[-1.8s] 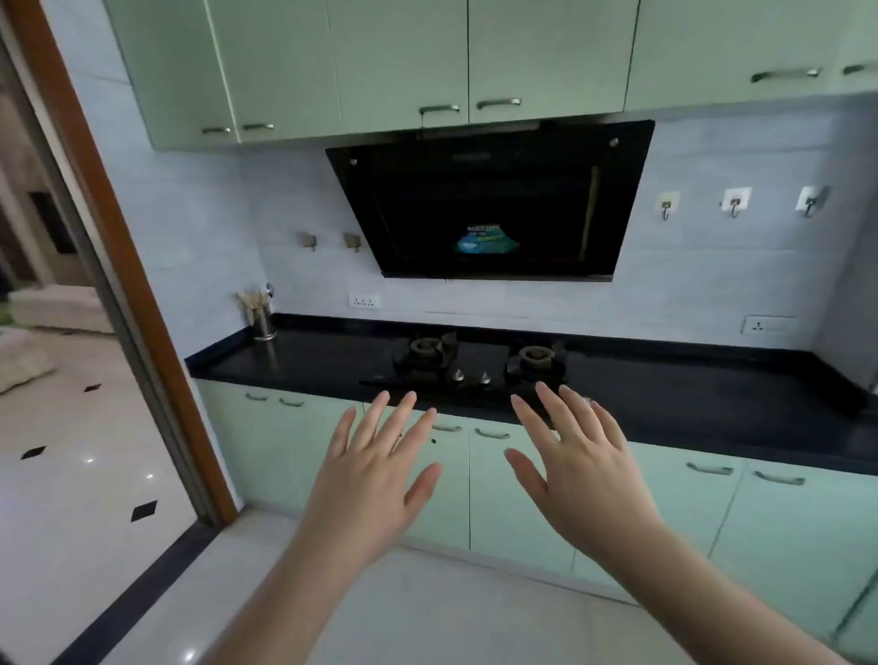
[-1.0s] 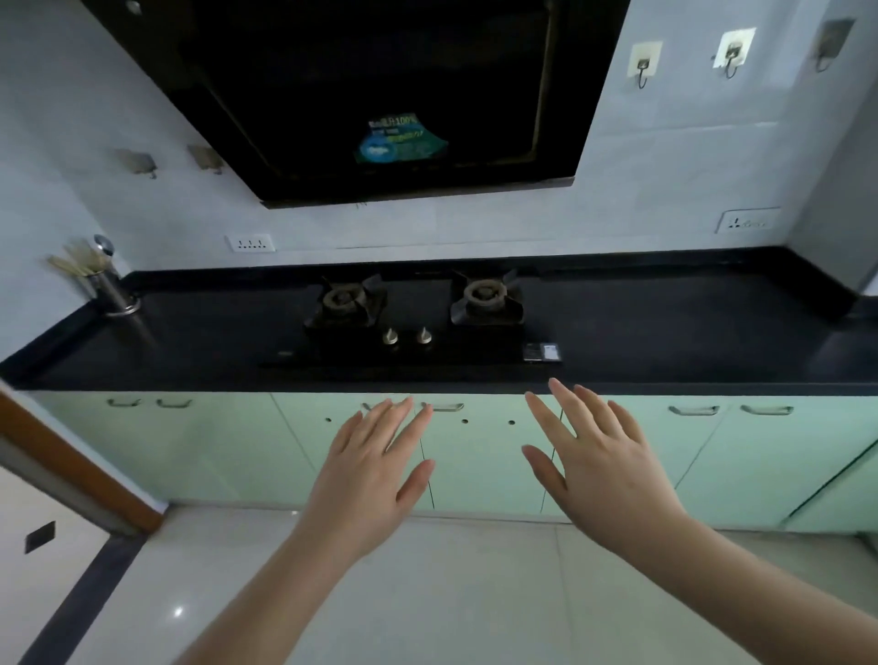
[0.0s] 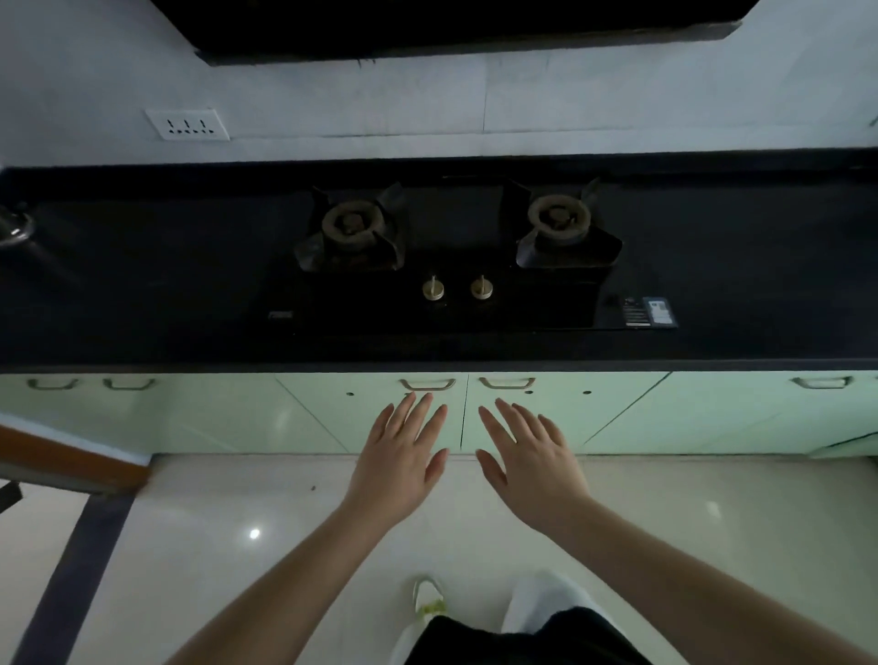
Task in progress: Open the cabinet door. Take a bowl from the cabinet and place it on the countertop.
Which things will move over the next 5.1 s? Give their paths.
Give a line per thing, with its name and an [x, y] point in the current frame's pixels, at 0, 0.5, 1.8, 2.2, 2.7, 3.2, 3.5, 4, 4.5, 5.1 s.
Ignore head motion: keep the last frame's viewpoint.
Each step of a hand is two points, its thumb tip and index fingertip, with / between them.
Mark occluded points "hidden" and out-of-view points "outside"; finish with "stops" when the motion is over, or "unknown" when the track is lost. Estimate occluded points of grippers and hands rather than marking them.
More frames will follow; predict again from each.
mint green cabinet door: [380, 413] [386, 420] [342, 455] [345, 462] [339, 457] [324, 477] [305, 477] [287, 474] [284, 436] [284, 436]
mint green cabinet door: [551, 411] [558, 411] [589, 445] [602, 464] [635, 476] [655, 476] stops
left hand: [443, 448]/[436, 413] [451, 410]/[440, 383] [398, 540]/[360, 521] [355, 571]/[343, 516] [383, 561]/[373, 518] [334, 591]/[311, 549] [266, 607]/[251, 561] [227, 595]/[218, 559] [315, 499]/[308, 457] [357, 425]/[347, 399]
right hand: [480, 448]/[486, 408] [478, 403]/[490, 379] [524, 515]/[553, 503] [606, 564]/[584, 513] [665, 597]/[672, 568] [557, 551]/[563, 511] [452, 542]/[465, 498] [385, 545]/[401, 495] [397, 501]/[415, 455] [405, 425]/[415, 392]

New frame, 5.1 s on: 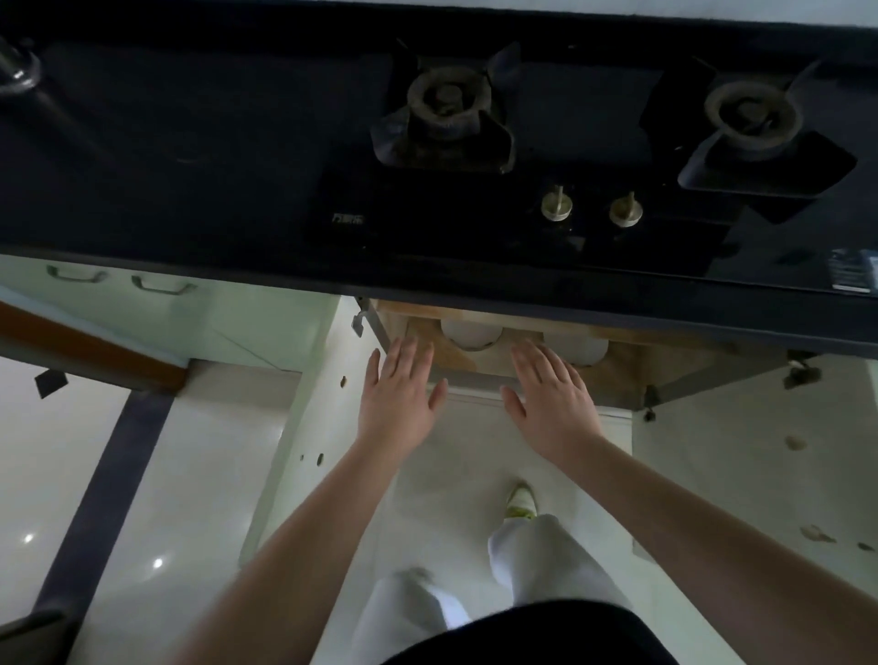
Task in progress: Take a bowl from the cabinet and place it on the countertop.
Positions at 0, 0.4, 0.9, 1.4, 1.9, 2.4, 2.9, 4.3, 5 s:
white shallow bowl with "Life" print: [463, 295] [463, 295] [463, 295] [463, 295] [463, 289] [461, 301] [463, 307] [480, 480] outside
left hand: [442, 377]/[426, 339] [449, 344]/[434, 318] [455, 337]/[443, 313] [451, 338]/[443, 314] [409, 274]/[409, 267] [394, 279]/[408, 280] [395, 284]/[415, 288] [390, 446]/[407, 438] outside
right hand: [505, 384]/[518, 343] [483, 352]/[493, 322] [481, 345]/[488, 321] [478, 343]/[485, 321] [514, 287]/[504, 283] [535, 295]/[518, 291] [530, 287]/[509, 290] [586, 463]/[554, 466] outside

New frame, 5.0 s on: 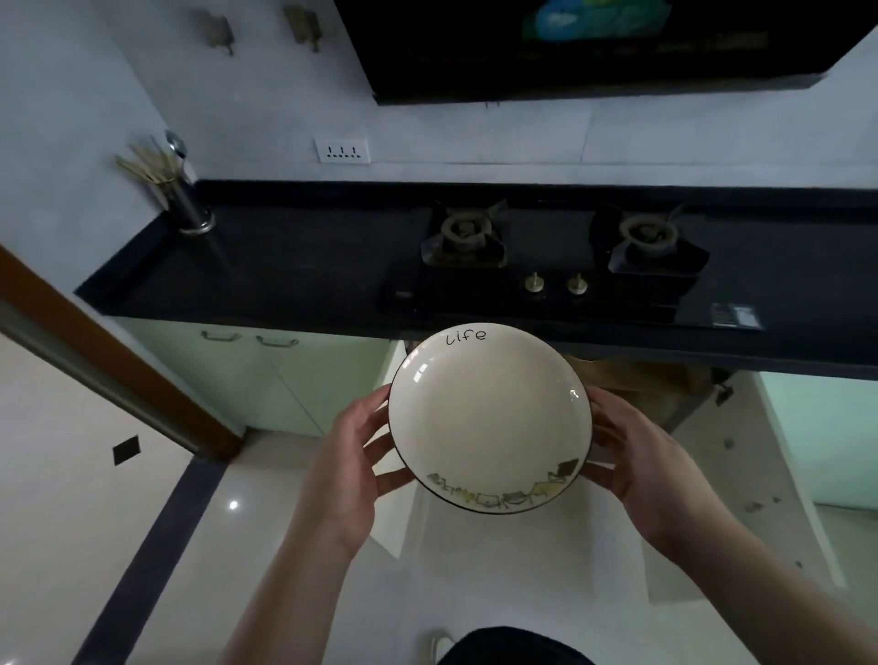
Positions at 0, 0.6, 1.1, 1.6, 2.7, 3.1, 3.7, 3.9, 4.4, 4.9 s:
white shallow bowl with "Life" print: [490, 418] [576, 523] [312, 577] [95, 554] outside outside [117, 217] [130, 224] [162, 236] [179, 243]
left hand: [372, 399]/[402, 384] [423, 516]/[446, 490] [151, 606]/[182, 570] outside outside outside [80, 229]/[85, 216] [96, 234]/[102, 224] [143, 244]/[143, 236] [158, 253]/[161, 245]
right hand: [596, 407]/[571, 389] [696, 486]/[665, 462] [441, 493]/[411, 483] [246, 486]/[199, 476] [76, 306]/[67, 289] [104, 274]/[96, 257] [184, 228]/[183, 214] [193, 237]/[195, 225] [208, 258]/[224, 247] [216, 262]/[231, 252]

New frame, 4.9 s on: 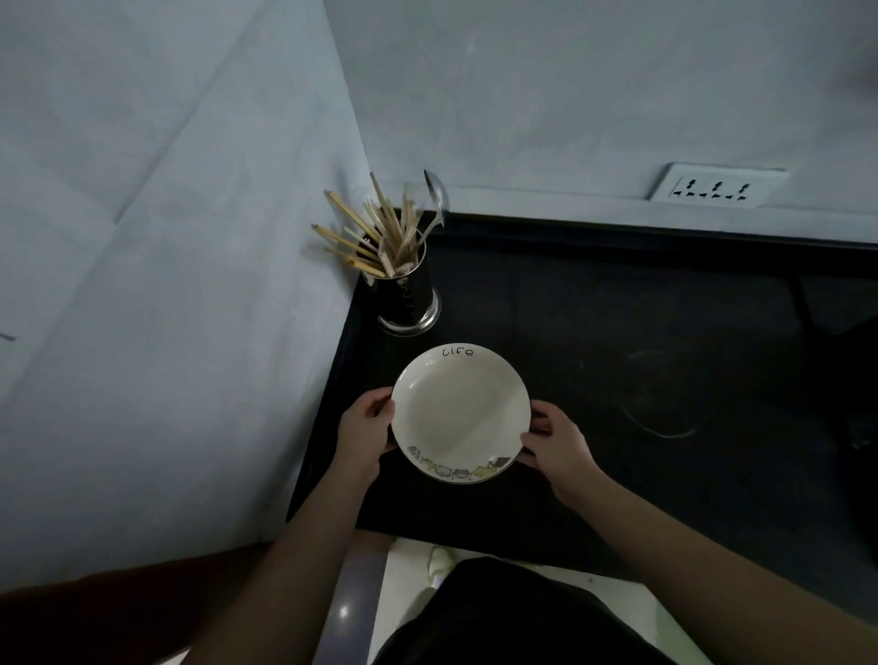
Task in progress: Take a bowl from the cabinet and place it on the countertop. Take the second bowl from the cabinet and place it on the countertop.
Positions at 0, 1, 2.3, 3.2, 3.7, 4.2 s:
white shallow bowl with "Life" print: [460, 413] [461, 403] [435, 464] hidden hidden hidden
left hand: [391, 404]/[397, 389] [390, 391]/[382, 379] [536, 614]/[555, 522] unknown
right hand: [517, 435]/[525, 402] [527, 417]/[533, 393] [588, 652]/[633, 589] unknown

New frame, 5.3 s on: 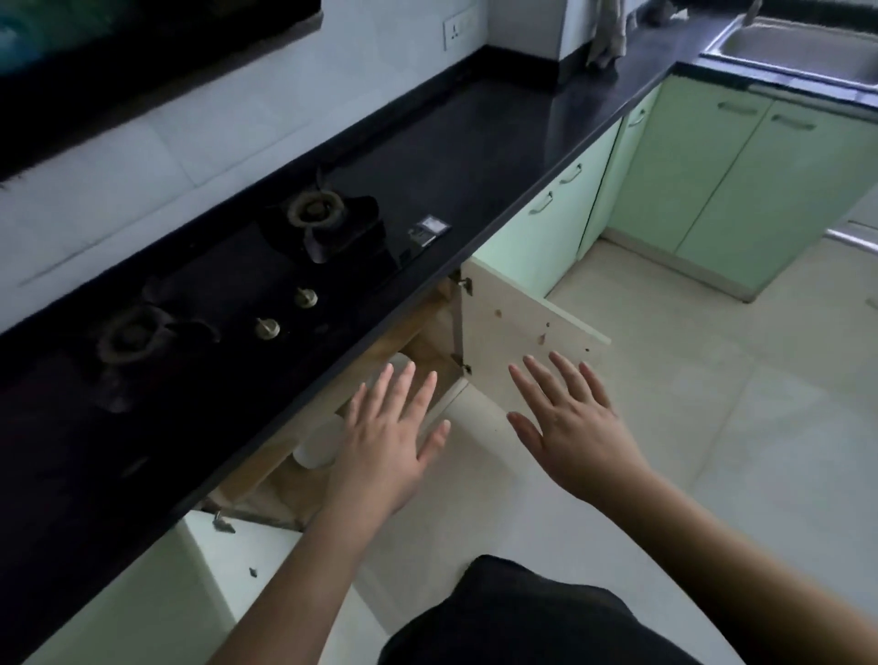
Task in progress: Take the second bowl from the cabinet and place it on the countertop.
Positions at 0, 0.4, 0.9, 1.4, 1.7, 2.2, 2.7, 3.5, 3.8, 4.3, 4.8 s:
left hand: [444, 420]/[428, 368] [411, 358]/[389, 325] [401, 334]/[366, 325] [393, 383]/[366, 378] [390, 395]/[367, 391] [380, 401]/[358, 396] [364, 402]/[343, 394] [359, 381]/[340, 369] [349, 372]/[330, 362] [309, 357]/[306, 353] [309, 357]/[316, 356]
right hand: [509, 408]/[513, 356] [462, 326]/[460, 292] [435, 295]/[418, 276] [425, 344]/[409, 319] [410, 363]/[396, 343] [392, 381]/[380, 365] [381, 386]/[373, 372] [361, 370]/[352, 350] [360, 371]/[352, 352] [389, 322]/[387, 311] [394, 318]/[386, 319]

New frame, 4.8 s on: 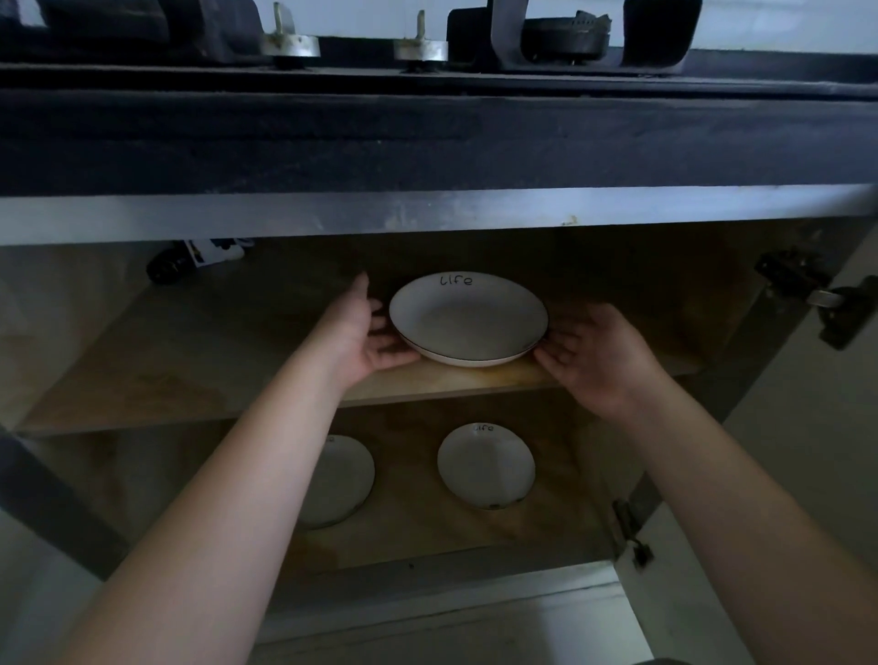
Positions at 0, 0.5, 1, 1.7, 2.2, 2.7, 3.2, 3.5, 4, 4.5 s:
white shallow bowl with "Life" print: [468, 318] [467, 332] [463, 363] outside hidden hidden hidden hidden hidden hidden
left hand: [370, 277]/[388, 302] [359, 275]/[388, 309] [329, 309]/[375, 332] outside/[180, 548] unknown
right hand: [577, 308]/[551, 316] [574, 306]/[546, 316] [576, 343]/[548, 347] outside/[850, 563] unknown

